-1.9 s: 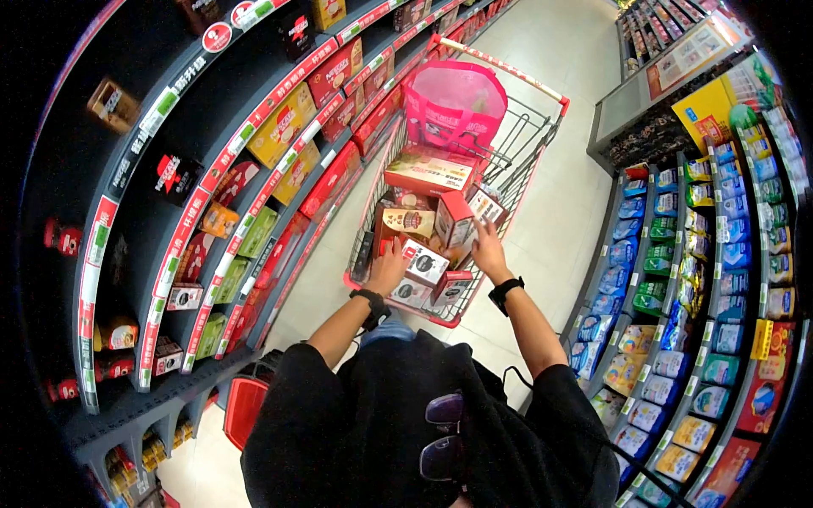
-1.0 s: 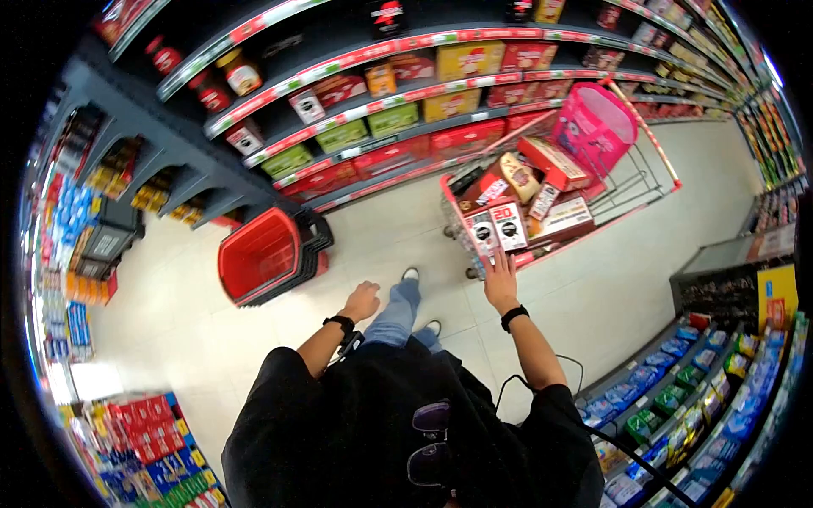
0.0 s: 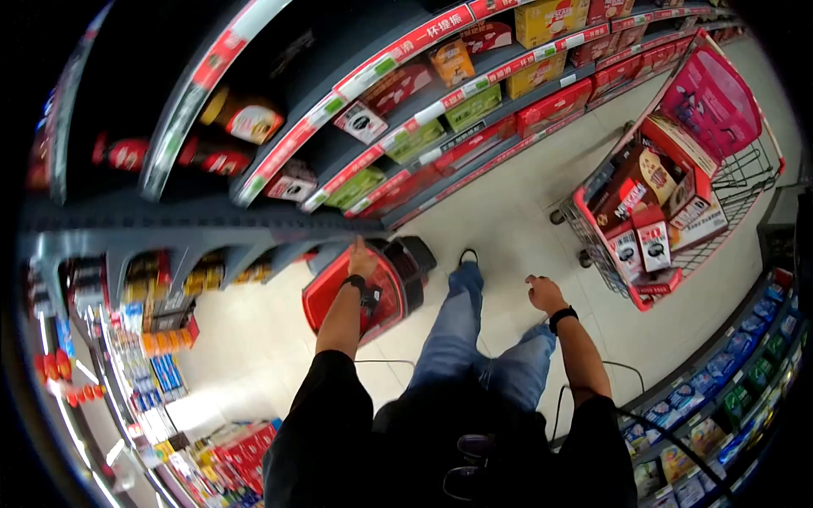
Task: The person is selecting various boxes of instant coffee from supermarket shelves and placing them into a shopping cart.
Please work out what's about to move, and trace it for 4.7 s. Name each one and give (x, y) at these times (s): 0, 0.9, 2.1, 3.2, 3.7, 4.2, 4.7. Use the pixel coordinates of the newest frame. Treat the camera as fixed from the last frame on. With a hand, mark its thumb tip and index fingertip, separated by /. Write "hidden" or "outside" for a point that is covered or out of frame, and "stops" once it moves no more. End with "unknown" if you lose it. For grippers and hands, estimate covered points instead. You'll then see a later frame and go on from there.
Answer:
green Nestle matcha latte box: (353, 187) (385, 214) (691, 149) (697, 159) (697, 159) (697, 159) (702, 152)
green Nestle matcha latte box: hidden hidden hidden (432, 135) (433, 169) (556, 177) (800, 272)
left hand: (376, 257)/(358, 235) (376, 225)/(373, 208) (677, 176)/(681, 153) (416, 148)/(408, 153) (412, 191)/(399, 182) (523, 187)/(494, 144) (772, 235)/(779, 211)
right hand: (532, 291)/(527, 281) (405, 209)/(400, 190) (708, 164)/(727, 147) (444, 139)/(448, 118) (449, 171)/(454, 149) (587, 200)/(608, 167) (798, 295)/(797, 311)

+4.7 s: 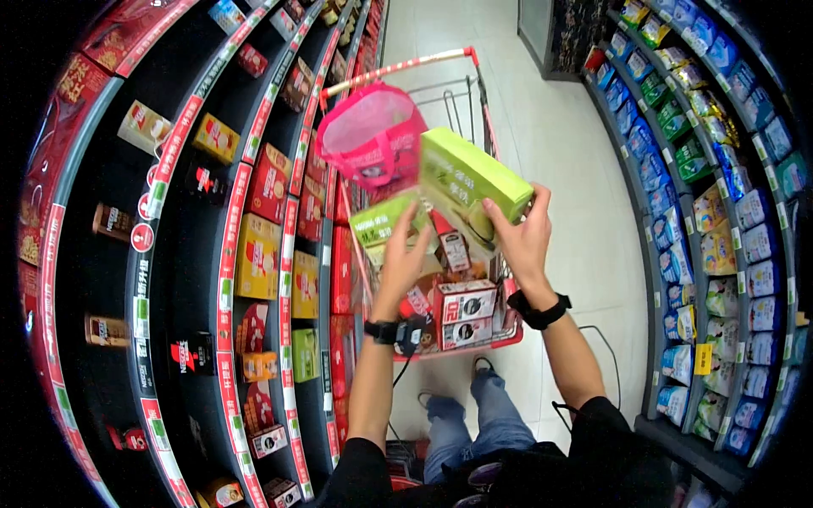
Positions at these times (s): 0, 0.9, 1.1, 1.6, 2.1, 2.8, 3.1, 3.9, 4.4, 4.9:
red-trimmed wire shopping cart: (419, 222) (427, 214) (433, 223) (419, 209) (408, 176) (416, 146) (418, 136) (423, 110) stops
green Nestle matcha latte box: (387, 229) (402, 130) stops
green Nestle matcha latte box: (470, 190) (514, 130) stops
large red Nescafe 1+2 box: (311, 210) (311, 210) (311, 210) (311, 210) (311, 210) (311, 210) (311, 210) (306, 230) (306, 239) (313, 232)
left hand: (428, 230)/(415, 203) (394, 301)/(378, 284) (386, 339)/(381, 334) (374, 317)/(372, 315) (369, 268)/(366, 267) (362, 205)/(361, 207) (369, 187)/(369, 188) (306, 240)/(301, 245) (306, 253)/(297, 257) (315, 259)/(304, 252)
right hand: (492, 201)/(523, 187) (515, 289)/(529, 257) (515, 285)/(519, 274) (493, 266)/(499, 263) (475, 219)/(481, 216) (466, 173)/(474, 168) (466, 152)/(474, 149) (455, 140)/(462, 136) (332, 239)/(329, 237) (327, 223)/(312, 212)

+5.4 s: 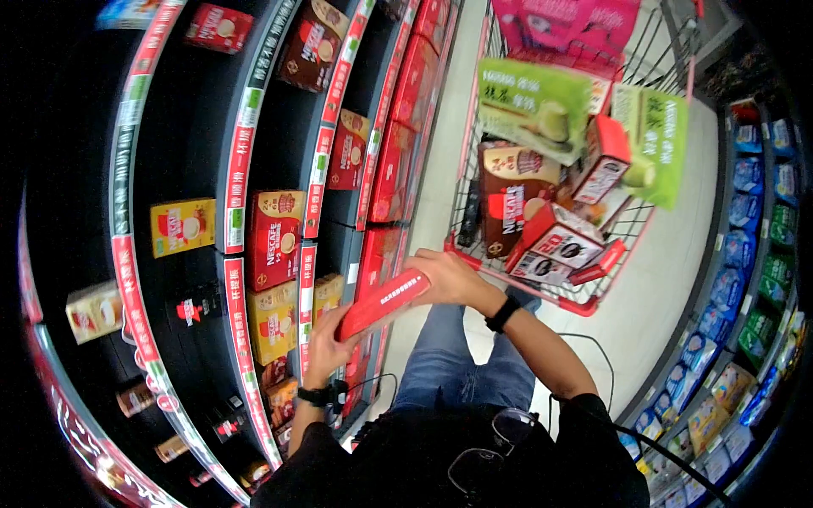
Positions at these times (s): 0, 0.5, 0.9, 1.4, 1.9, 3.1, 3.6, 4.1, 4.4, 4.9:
red-trimmed wire shopping cart: (569, 146) (569, 146) (569, 146) (569, 146) (569, 146) (603, 26) outside outside outside outside
large red Nescafe 1+2 box: (384, 302) (502, 260) (543, 180) (520, 187) (509, 216) outside stops
left hand: (362, 334)/(351, 305) (408, 369)/(377, 302) (492, 233)/(475, 191) (482, 257)/(482, 215) (475, 275)/(467, 233) (519, 137)/(510, 135) (543, 74)/(526, 73) (561, 26)/(549, 34) (565, 10)/(548, 16) outside
right hand: (417, 303)/(410, 272) (659, 327)/(653, 264) (635, 281)/(622, 251) (578, 273)/(598, 234) (583, 309)/(585, 277) (660, 160)/(673, 141) (651, 140)/(672, 117) (664, 91)/(677, 71) (663, 59)/(675, 43) (659, 47)/(666, 29)

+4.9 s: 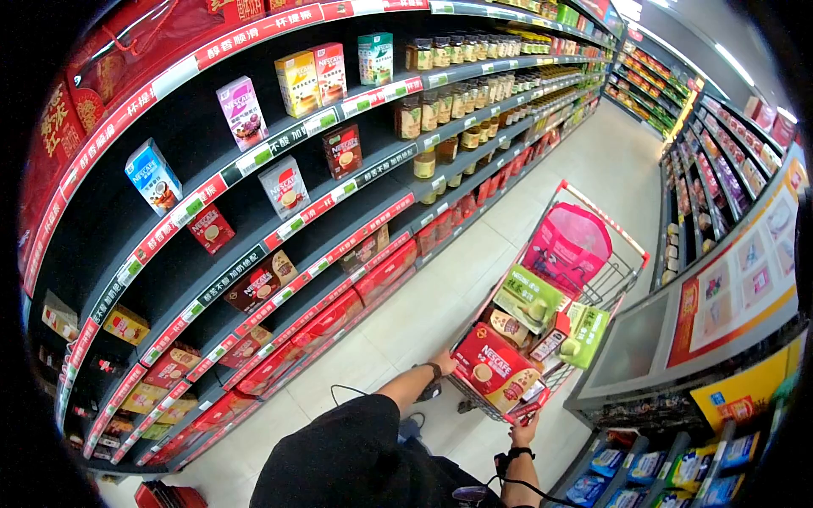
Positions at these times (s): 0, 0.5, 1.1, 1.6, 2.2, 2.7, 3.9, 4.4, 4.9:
red-trimmed wire shopping cart: (546, 311) (551, 301) (560, 290) (559, 287) (555, 283) (558, 271) stops
brown and gold Nescafe 1+2 box: (366, 249) (366, 249) (366, 249) (366, 249) (366, 249) (370, 245) (441, 256) (469, 216) (497, 230)
left hand: (459, 358)/(447, 350) (472, 351)/(460, 342) (477, 341)/(466, 334) (483, 330)/(473, 327) (387, 311)/(383, 298) (364, 251)/(358, 245) (436, 243)/(420, 232) (433, 240)/(410, 214) (505, 254)/(446, 226)
right hand: (517, 421)/(540, 408) (525, 410)/(549, 398) (536, 397)/(558, 386) (539, 388)/(561, 376) (536, 374)/(555, 369) (460, 351)/(457, 347) (472, 268)/(460, 252) (502, 263)/(499, 229) (529, 251)/(532, 248)

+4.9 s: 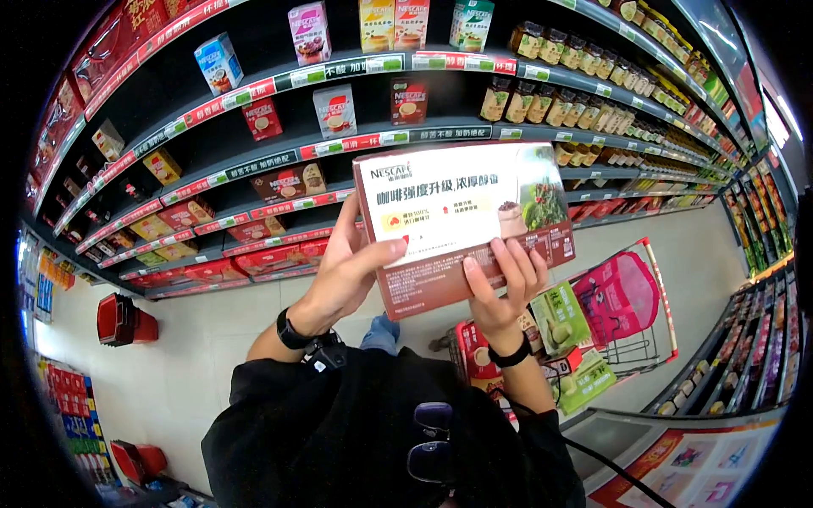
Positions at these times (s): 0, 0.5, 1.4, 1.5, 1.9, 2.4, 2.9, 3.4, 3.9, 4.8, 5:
brown and gold Nescafe 1+2 box: (462, 229) (425, 222) (429, 231) (425, 232) (415, 233) (404, 232) (404, 241) (446, 280) (471, 266) (479, 276) (491, 293)
left hand: (402, 243)/(380, 187) (337, 229)/(340, 192) (336, 234)/(330, 180) (332, 236)/(327, 182) (319, 238)/(316, 186) (293, 214)/(319, 206) (340, 245)/(311, 183) (420, 320)/(419, 227) (388, 299)/(381, 235) (402, 282)/(395, 223) (407, 305)/(406, 252)
right hand: (469, 268)/(464, 263) (556, 246)/(556, 212) (538, 266)/(528, 238) (534, 267)/(524, 239) (523, 269)/(519, 240) (508, 286)/(516, 239) (491, 259)/(503, 229) (476, 260)/(469, 235) (493, 272)/(544, 243) (582, 277)/(566, 240) (576, 269)/(593, 241)

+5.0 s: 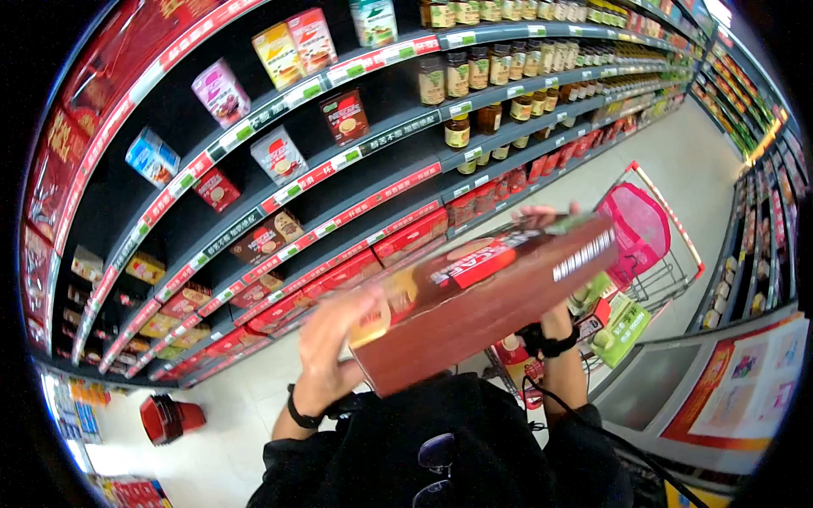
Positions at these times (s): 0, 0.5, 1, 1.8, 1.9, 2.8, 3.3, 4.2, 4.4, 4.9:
brown and gold Nescafe 1+2 box: (480, 298) (525, 304) (517, 291) (435, 294) (431, 297) (445, 319) (459, 344) (432, 333) (430, 338) (414, 317)
left hand: (395, 344)/(368, 298) (490, 400)/(522, 342) (474, 317)/(458, 242) (361, 255)/(358, 255) (347, 255)/(356, 250) (346, 307)/(365, 270) (363, 359)/(366, 294) (319, 284)/(351, 289) (319, 282)/(354, 291) (308, 260)/(339, 265)
right hand: (565, 240)/(576, 200) (500, 248)/(473, 235) (492, 259)/(456, 256) (519, 282)/(503, 264) (513, 285)/(494, 268) (483, 294)/(459, 300) (475, 300)/(446, 303) (566, 305)/(520, 291) (574, 314)/(524, 297) (561, 297)/(513, 278)

